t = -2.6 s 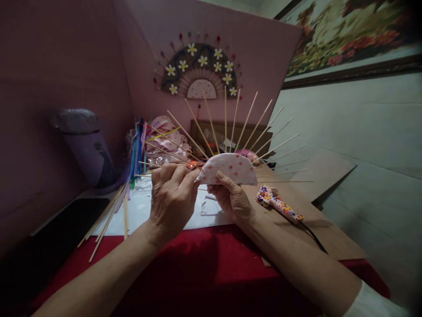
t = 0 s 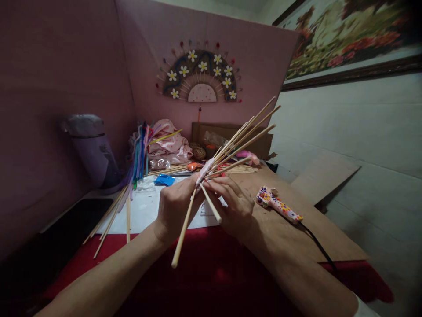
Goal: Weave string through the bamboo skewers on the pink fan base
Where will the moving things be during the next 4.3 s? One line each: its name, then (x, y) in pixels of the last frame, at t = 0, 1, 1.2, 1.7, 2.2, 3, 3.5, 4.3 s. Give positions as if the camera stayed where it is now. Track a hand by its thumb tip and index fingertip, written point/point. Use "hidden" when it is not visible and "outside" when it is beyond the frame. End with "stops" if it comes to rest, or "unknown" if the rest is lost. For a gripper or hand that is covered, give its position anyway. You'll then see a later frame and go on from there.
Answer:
left hand: (206, 188)/(205, 179) (206, 187)/(207, 181) (207, 188)/(209, 181) (205, 191)/(209, 181) (206, 190)/(210, 190) (207, 190)/(209, 186) (206, 188)/(210, 186) (198, 171)/(202, 182)
right hand: (210, 193)/(199, 186) (209, 198)/(198, 190) (209, 194)/(202, 188) (207, 193)/(208, 192) (207, 200)/(204, 199) (208, 198)/(203, 191) (204, 200)/(202, 199) unknown

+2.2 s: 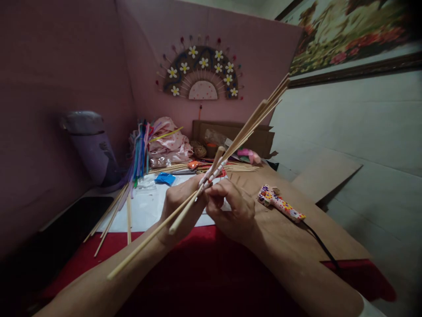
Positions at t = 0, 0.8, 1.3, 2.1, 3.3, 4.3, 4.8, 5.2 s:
pink fan base with bamboo skewers: (214, 172) (212, 172) (212, 173) (213, 166) (221, 169) (228, 171) stops
left hand: (207, 188)/(212, 188) (208, 188)/(211, 184) (207, 186)/(212, 184) (199, 169)/(204, 180) (197, 176)/(201, 183) (198, 180)/(199, 177) (192, 181)/(197, 181) (196, 180)/(199, 179)

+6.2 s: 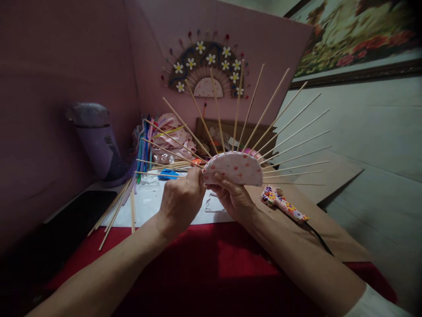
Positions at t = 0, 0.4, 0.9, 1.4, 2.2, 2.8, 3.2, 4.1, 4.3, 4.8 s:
pink fan base with bamboo skewers: (233, 168) (238, 165) (236, 166) (235, 167) (237, 166) (237, 166) (238, 165) (221, 165) (220, 164) (216, 161)
left hand: (201, 178)/(201, 184) (191, 168)/(191, 170) (204, 176)/(202, 180) (203, 177)/(202, 178) (202, 182)/(214, 173) (205, 183)/(213, 176) (206, 183)/(204, 187) (204, 171)/(204, 175) (205, 170)/(204, 175) (201, 168)/(203, 174)
right hand: (214, 175)/(215, 169) (224, 170)/(223, 164) (224, 169)/(223, 164) (220, 172)/(220, 169) (224, 170)/(222, 166) (224, 170)/(221, 167) (226, 169)/(224, 164) (229, 166)/(217, 168) (227, 166)/(219, 168) (234, 163)/(221, 169)

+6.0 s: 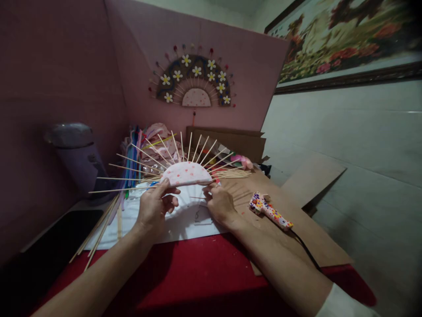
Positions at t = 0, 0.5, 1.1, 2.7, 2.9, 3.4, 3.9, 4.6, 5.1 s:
pink fan base with bamboo skewers: (187, 173) (180, 171) (187, 184) stops
short bamboo skewer: (198, 197) (197, 197) (213, 189) (260, 272) hidden hidden hidden hidden hidden
left hand: (172, 179)/(174, 184) (167, 177)/(168, 183) (177, 185)/(176, 194) (176, 189)/(175, 196) stops
right hand: (207, 193)/(202, 193) (208, 199)/(201, 200) (218, 174)/(219, 182) (260, 264)/(259, 273) unknown

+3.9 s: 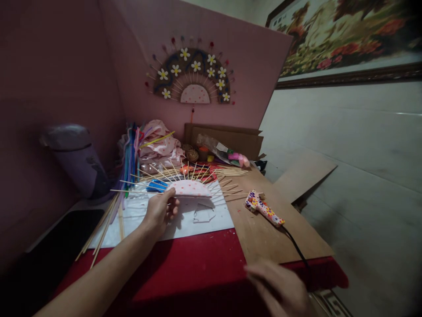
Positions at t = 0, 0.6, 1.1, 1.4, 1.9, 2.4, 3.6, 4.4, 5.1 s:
left hand: (177, 189)/(176, 196) (176, 189)/(176, 196) (175, 191)/(176, 195) (175, 193)/(176, 196) (174, 196)/(177, 197) (181, 199)/(183, 201) (196, 201)/(185, 204) (196, 200)/(187, 202) (194, 176)/(188, 179)
right hand: (252, 280)/(243, 276) (240, 239)/(237, 246) unknown

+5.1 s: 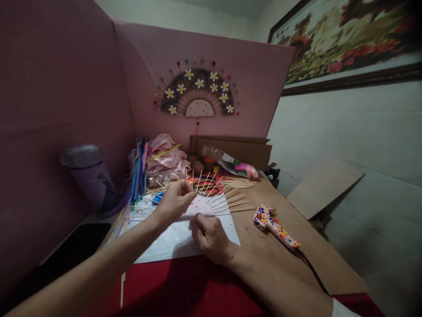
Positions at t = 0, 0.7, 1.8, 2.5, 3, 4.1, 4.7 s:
ball of beige twine: (197, 167) (199, 165) (198, 167) (197, 161) (190, 142) (200, 170) (169, 172)
left hand: (197, 190)/(190, 194) (202, 165)/(200, 162) (199, 162)/(198, 160) (200, 160)/(198, 155) (188, 136)/(187, 135) (196, 151)/(204, 158) (179, 178)/(179, 175)
right hand: (195, 227)/(191, 232) (189, 231)/(187, 235) (188, 231)/(186, 235) (188, 232)/(187, 236) (187, 231)/(186, 235) (192, 218)/(192, 204) (234, 193)/(226, 211)

